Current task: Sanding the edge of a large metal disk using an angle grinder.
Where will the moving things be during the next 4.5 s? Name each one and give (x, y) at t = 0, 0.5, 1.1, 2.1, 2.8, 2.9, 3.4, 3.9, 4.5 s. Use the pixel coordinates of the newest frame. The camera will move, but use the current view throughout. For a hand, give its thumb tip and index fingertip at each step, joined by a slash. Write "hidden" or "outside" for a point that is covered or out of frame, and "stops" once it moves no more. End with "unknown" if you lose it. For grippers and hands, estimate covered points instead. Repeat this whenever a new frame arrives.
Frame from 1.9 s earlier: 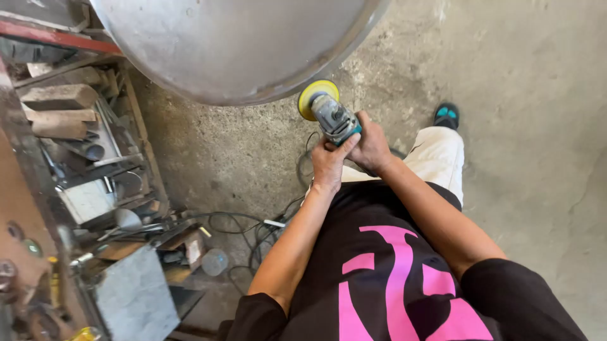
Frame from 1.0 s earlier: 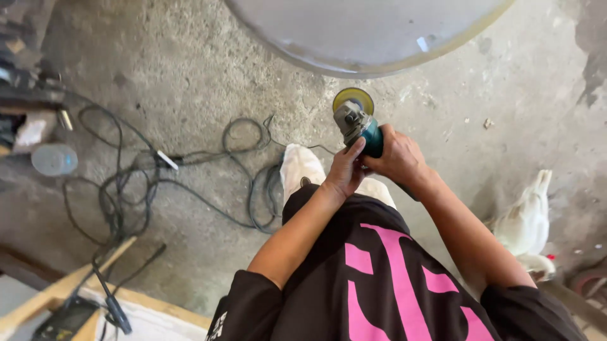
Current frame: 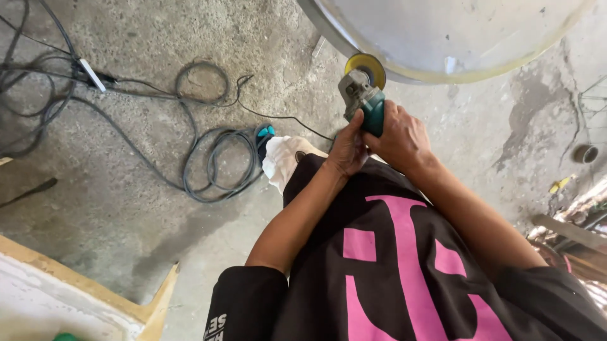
teal angle grinder with yellow disc: (366, 100) (366, 100) (359, 96) (374, 105) (336, 70) (343, 79) (417, 121) (406, 115) (372, 95)
left hand: (358, 112)/(378, 113) (356, 114)/(377, 111) (350, 109)/(371, 109) (367, 116)/(386, 116) (325, 82)/(350, 82) (332, 92)/(356, 89) (410, 132)/(428, 129) (399, 126)/(418, 121) (364, 109)/(386, 102)
right hand: (367, 136)/(387, 113) (367, 137)/(388, 112) (359, 132)/(380, 111) (377, 141)/(397, 117) (338, 107)/(359, 83) (344, 116)/(366, 94) (424, 156)/(442, 133) (415, 149)/(430, 123) (384, 130)/(400, 102)

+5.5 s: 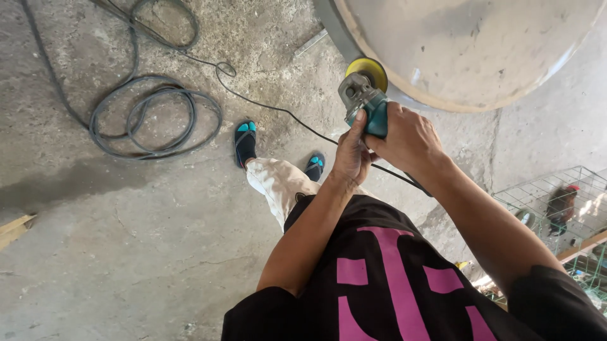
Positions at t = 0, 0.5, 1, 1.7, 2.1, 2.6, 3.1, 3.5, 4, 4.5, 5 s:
teal angle grinder with yellow disc: (368, 105) (363, 102) (330, 49) (361, 99) (397, 130) (366, 100) (354, 85) (338, 69) (347, 81) (340, 59) (380, 115)
left hand: (358, 114)/(380, 118) (351, 111)/(374, 112) (315, 62)/(348, 70) (345, 108)/(372, 113) (384, 139)/(405, 141) (356, 110)/(379, 112) (343, 94)/(368, 102) (326, 76)/(356, 86) (335, 88)/(364, 100) (327, 66)/(357, 79) (367, 121)/(389, 126)
right hand: (370, 141)/(393, 119) (364, 139)/(389, 114) (331, 90)/(357, 63) (360, 136)/(386, 111) (396, 167)/(419, 145) (368, 137)/(393, 114) (355, 122)/(381, 99) (342, 105)/(368, 83) (350, 116)/(376, 95) (341, 95)/(368, 73) (375, 153)/(403, 124)

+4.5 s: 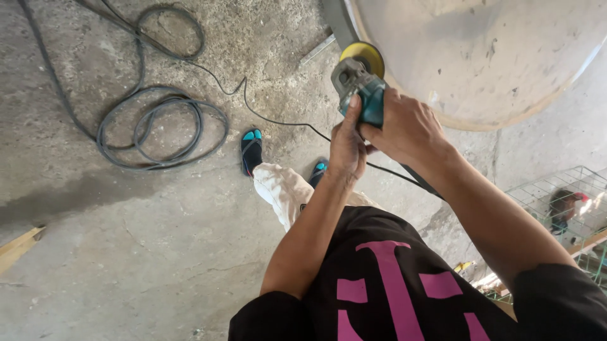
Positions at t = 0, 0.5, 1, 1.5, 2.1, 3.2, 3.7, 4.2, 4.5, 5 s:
teal angle grinder with yellow disc: (363, 92) (401, 144) (402, 151) (382, 129) (363, 102) (386, 131) (387, 131) (375, 118) (363, 102) (390, 127)
left hand: (351, 100)/(377, 108) (389, 151)/(408, 152) (388, 157)/(401, 161) (370, 135)/(382, 143) (348, 105)/(362, 120) (380, 135)/(385, 140) (383, 133)/(386, 139) (368, 120)/(374, 127) (354, 103)/(364, 114) (380, 130)/(390, 141)
right hand: (365, 128)/(391, 105) (396, 182)/(423, 152) (399, 190)/(417, 157) (379, 168)/(397, 138) (357, 142)/(378, 111) (386, 170)/(402, 140) (387, 168)/(401, 139) (377, 155)/(390, 127) (364, 138)/(380, 111) (395, 163)/(406, 141)

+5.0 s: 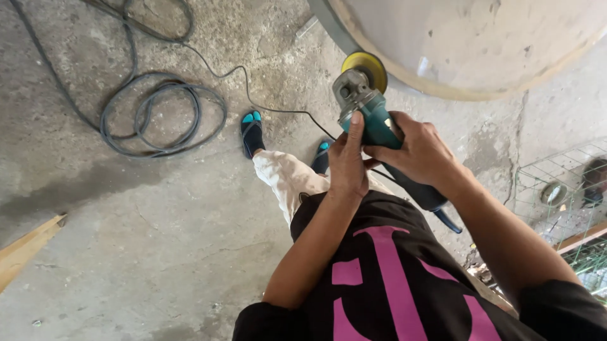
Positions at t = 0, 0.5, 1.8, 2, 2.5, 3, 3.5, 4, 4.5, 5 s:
teal angle grinder with yellow disc: (366, 113) (367, 111) (372, 110) (349, 88) (377, 112) (423, 141) (383, 116) (367, 105) (436, 145) (435, 141)
left hand: (353, 117)/(370, 127) (356, 117)/(372, 120) (358, 118)/(379, 123) (333, 95)/(359, 101) (363, 120)/(382, 125) (415, 151)/(427, 147) (371, 124)/(391, 129) (351, 114)/(377, 117) (425, 155)/(441, 150) (427, 150)/(438, 145)
right hand: (370, 152)/(385, 126) (374, 151)/(388, 123) (375, 152)/(397, 131) (352, 132)/(377, 109) (381, 156)/(400, 125) (430, 181)/(443, 145) (389, 157)/(403, 120) (371, 149)/(392, 117) (445, 182)/(458, 152) (449, 180)/(457, 150)

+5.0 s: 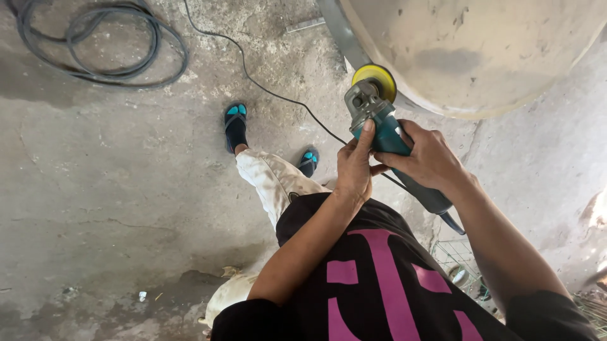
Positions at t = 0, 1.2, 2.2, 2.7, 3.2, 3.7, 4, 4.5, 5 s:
teal angle grinder with yellow disc: (377, 120) (360, 101) (351, 89) (349, 91) (370, 116) (368, 119) (358, 104) (357, 107) (346, 90)
left hand: (367, 124)/(379, 134) (342, 104)/(364, 119) (337, 90)/(356, 108) (336, 91)/(357, 111) (356, 119)/(373, 133) (358, 123)/(371, 128) (348, 108)/(362, 117) (347, 108)/(360, 118) (335, 91)/(350, 104)
right hand: (378, 161)/(394, 137) (357, 142)/(389, 125) (350, 130)/(374, 115) (348, 131)/(373, 117) (369, 155)/(385, 128) (364, 156)/(381, 127) (350, 142)/(371, 113) (350, 143)/(371, 115) (338, 128)/(361, 98)

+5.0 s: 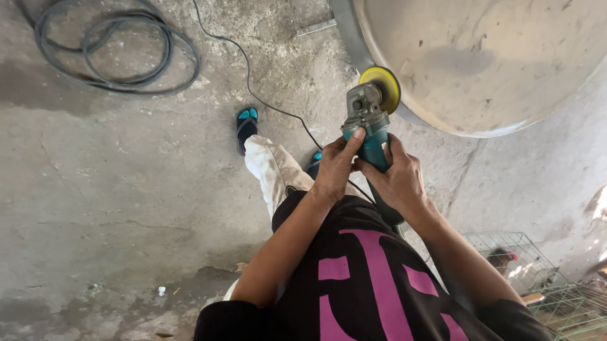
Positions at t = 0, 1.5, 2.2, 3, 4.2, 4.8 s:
teal angle grinder with yellow disc: (368, 128) (386, 152) (374, 136) (361, 118) (374, 136) (337, 61)
left hand: (359, 131)/(370, 137) (387, 156)/(382, 158) (375, 136)/(373, 144) (356, 114)/(355, 129) (367, 131)/(369, 148) (324, 49)/(330, 79)
right hand: (360, 164)/(381, 135) (370, 172)/(395, 159) (357, 158)/(380, 148) (344, 139)/(369, 130) (358, 161)/(384, 149) (317, 87)/(347, 83)

